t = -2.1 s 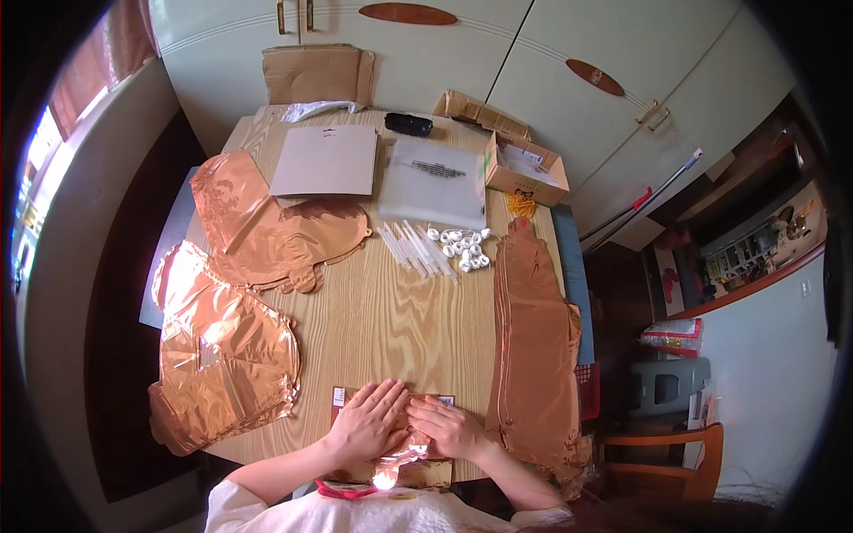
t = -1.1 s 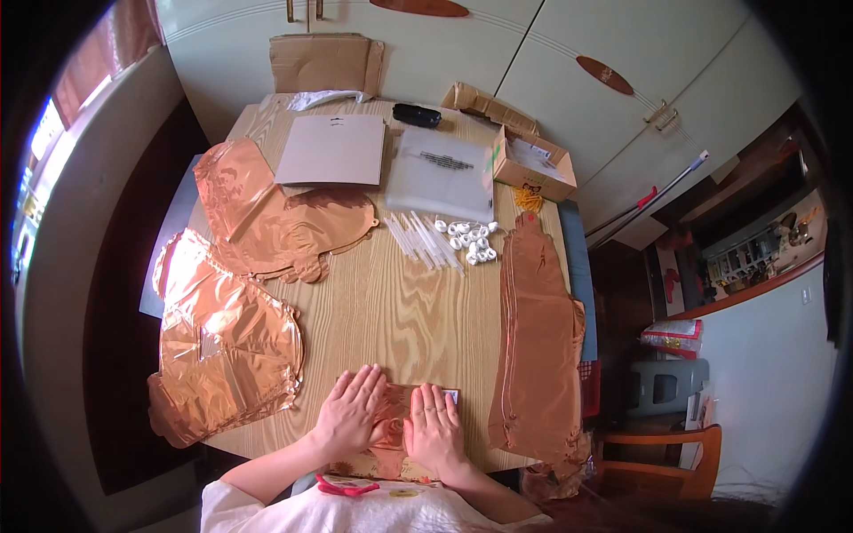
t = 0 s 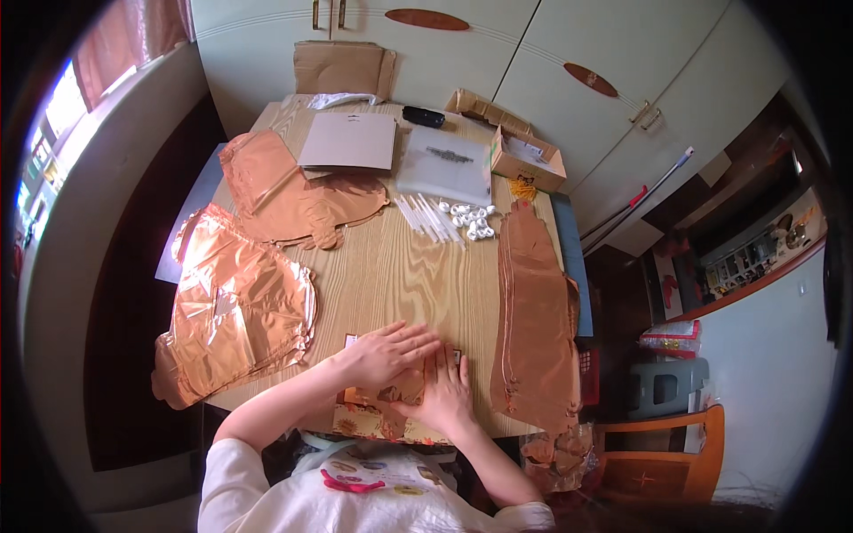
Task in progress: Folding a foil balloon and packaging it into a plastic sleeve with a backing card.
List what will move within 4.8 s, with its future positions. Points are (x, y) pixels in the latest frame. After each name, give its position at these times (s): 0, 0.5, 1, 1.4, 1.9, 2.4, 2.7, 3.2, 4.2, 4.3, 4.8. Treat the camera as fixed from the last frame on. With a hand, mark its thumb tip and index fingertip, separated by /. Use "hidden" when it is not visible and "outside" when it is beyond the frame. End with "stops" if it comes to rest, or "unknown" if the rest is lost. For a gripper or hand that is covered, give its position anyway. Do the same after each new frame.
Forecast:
folded copper foil balloon: (397, 381) (397, 380) (396, 379) (397, 378) (397, 372) (397, 372) (399, 372) (401, 374) (393, 355) stops
right hand: (393, 405)/(434, 347) (400, 422)/(419, 378) (406, 403)/(408, 390) (407, 390)/(407, 386) (398, 393)/(403, 393) (397, 395)/(397, 388) (398, 398)/(396, 390) (394, 444)/(400, 411) (426, 328)/(420, 319) (427, 330)/(419, 322) (423, 355)/(418, 323)

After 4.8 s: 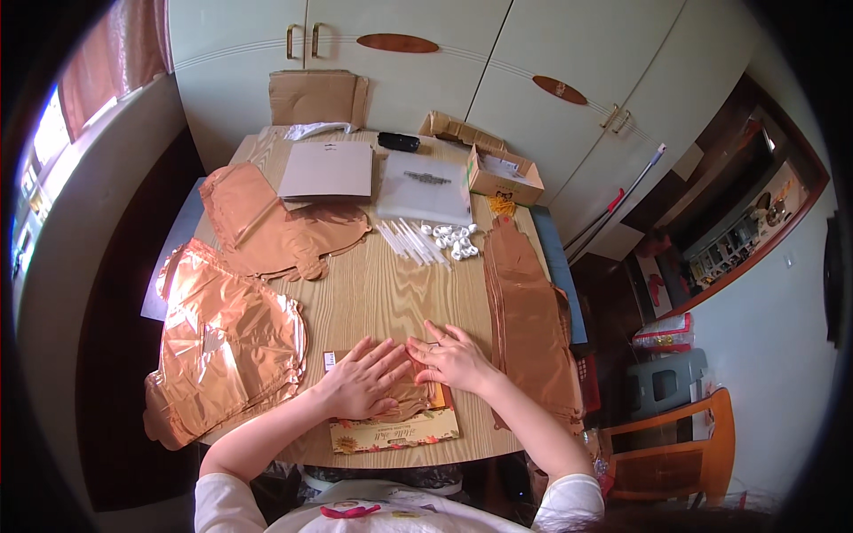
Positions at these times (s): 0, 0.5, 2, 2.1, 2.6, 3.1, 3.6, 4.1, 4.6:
folded copper foil balloon: (386, 384) (383, 384) (387, 381) (383, 382) (388, 381) (385, 383) (364, 440) (372, 402) (388, 403)
printed backing card with gray back: (391, 400) (391, 400) (391, 400) (391, 400) (407, 439) (537, 437) (479, 388) (400, 416) (403, 411)
left hand: (397, 400)/(409, 361) (392, 423)/(413, 388) (410, 380)/(414, 338) (408, 379)/(418, 345) (411, 381)/(424, 350) (409, 417)/(411, 372) (364, 467)/(379, 447) (347, 395)/(359, 394) (357, 402)/(361, 383)
right hand: (418, 379)/(409, 348) (405, 370)/(408, 343) (404, 393)/(415, 349) (400, 408)/(411, 386) (407, 481)/(411, 469) (557, 471)/(569, 478) (517, 378)/(526, 362) (435, 397)/(439, 385) (400, 417)/(410, 367)

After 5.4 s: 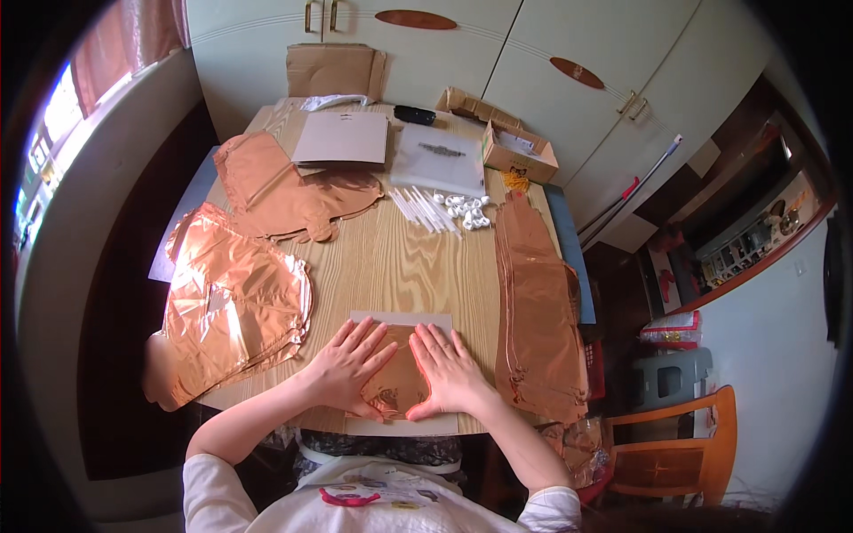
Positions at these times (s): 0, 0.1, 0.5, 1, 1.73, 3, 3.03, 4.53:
left hand: (380, 421)/(393, 342) (378, 423)/(393, 342) (385, 407)/(392, 344) (398, 402)/(419, 346) stops

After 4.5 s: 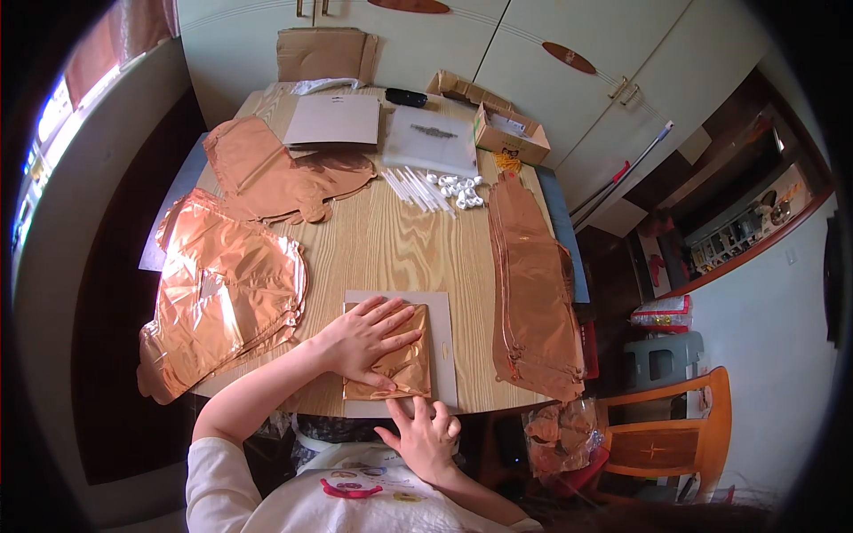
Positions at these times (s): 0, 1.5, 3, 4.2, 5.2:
folded copper foil balloon: (389, 352) (389, 353) (384, 352) (307, 358) (325, 375)
printed backing card with gray back: (400, 353) (400, 353) (400, 353) (323, 349) (338, 369)
clear plastic sleeve with warning text: (429, 140) (429, 140) (429, 140) (432, 137) (412, 274)
left hand: (395, 388)/(420, 328) (379, 403)/(421, 333) (350, 404)/(349, 323) (310, 406)/(321, 398) (316, 415)/(321, 414)
right hand: (379, 429)/(394, 399) (418, 410)/(411, 387) (417, 404)/(413, 313) (422, 159)/(426, 140) (391, 291)/(398, 275)

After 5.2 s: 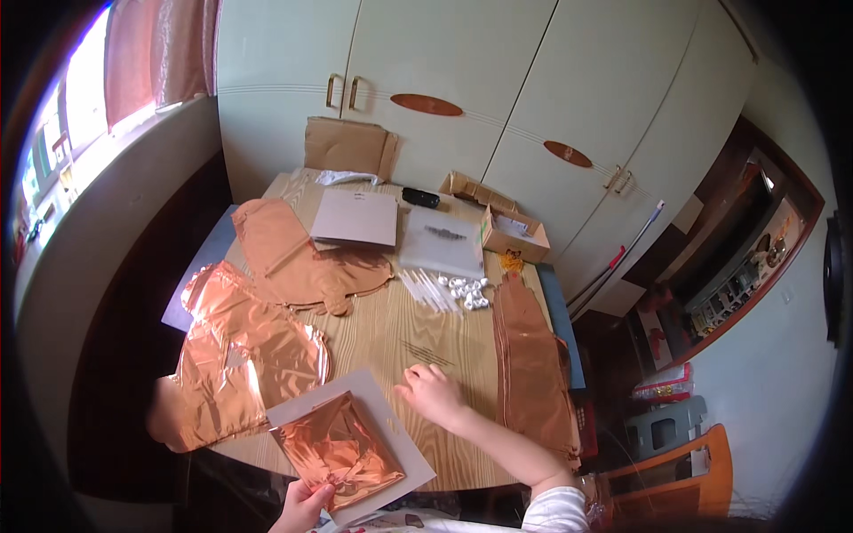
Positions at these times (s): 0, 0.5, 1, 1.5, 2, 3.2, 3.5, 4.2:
folded copper foil balloon: (339, 450) (350, 461) (347, 458) (351, 451) (352, 455) (359, 469) (363, 467) (373, 456)
printed backing card with gray back: (352, 446) (361, 458) (360, 456) (362, 450) (363, 452) (371, 461) (373, 457) (377, 448)
clear plastic sleeve with warning text: (424, 369) (421, 378) (422, 381) (426, 391) (427, 400) (399, 428) (393, 427) (380, 444)
left hand: (328, 485)/(333, 484) (340, 493)/(346, 487) (337, 489)/(342, 486) (345, 482)/(349, 480) (349, 486)/(354, 486) (346, 496)/(354, 495) (348, 494)/(356, 492) (353, 490)/(360, 491)
right hand: (402, 382)/(409, 367) (401, 402)/(402, 383) (410, 411)/(409, 399) (404, 421)/(406, 416) (405, 427)/(403, 424) (382, 463)/(383, 458) (376, 461)/(380, 461) (374, 486)/(373, 479)

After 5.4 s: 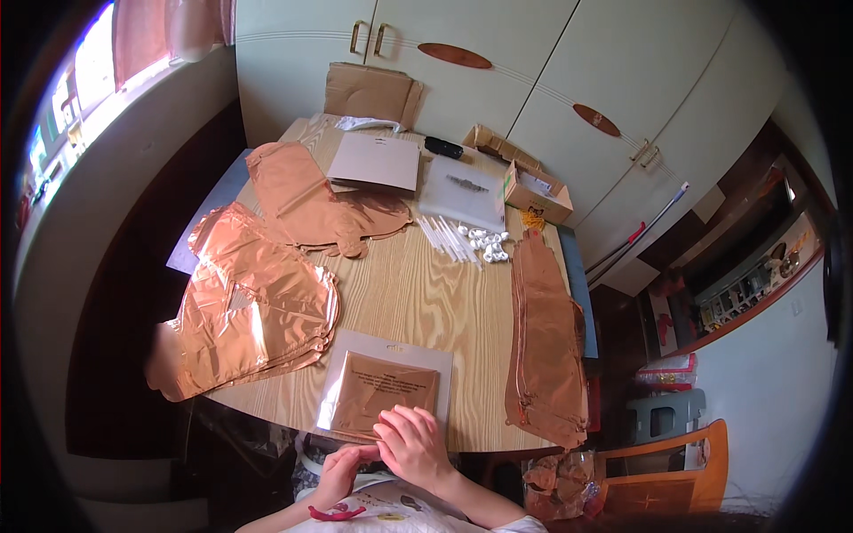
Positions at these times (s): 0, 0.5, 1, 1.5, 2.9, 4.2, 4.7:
folded copper foil balloon: (385, 398) (384, 390) (392, 369) (406, 341) (414, 363) (403, 369) (403, 369)
printed backing card with gray back: (386, 393) (386, 387) (390, 368) (410, 343) (416, 366) (404, 364) (404, 364)
clear plastic sleeve with warning text: (386, 392) (386, 387) (390, 368) (410, 343) (416, 366) (404, 364) (404, 364)
white plastic straw: hidden hidden hidden hidden hidden (464, 248) (487, 432)
left hand: (354, 450)/(376, 447) (350, 437)/(354, 416) (353, 405)/(366, 388) (361, 362)/(362, 349) (376, 391)/(374, 374) (419, 411)/(430, 365) (416, 412)/(429, 363)
right hand: (381, 441)/(379, 424) (396, 437)/(398, 414) (416, 413)/(405, 398) (476, 289)/(475, 282) (379, 436)/(398, 383) (473, 264)/(480, 266) (478, 430)/(485, 431)

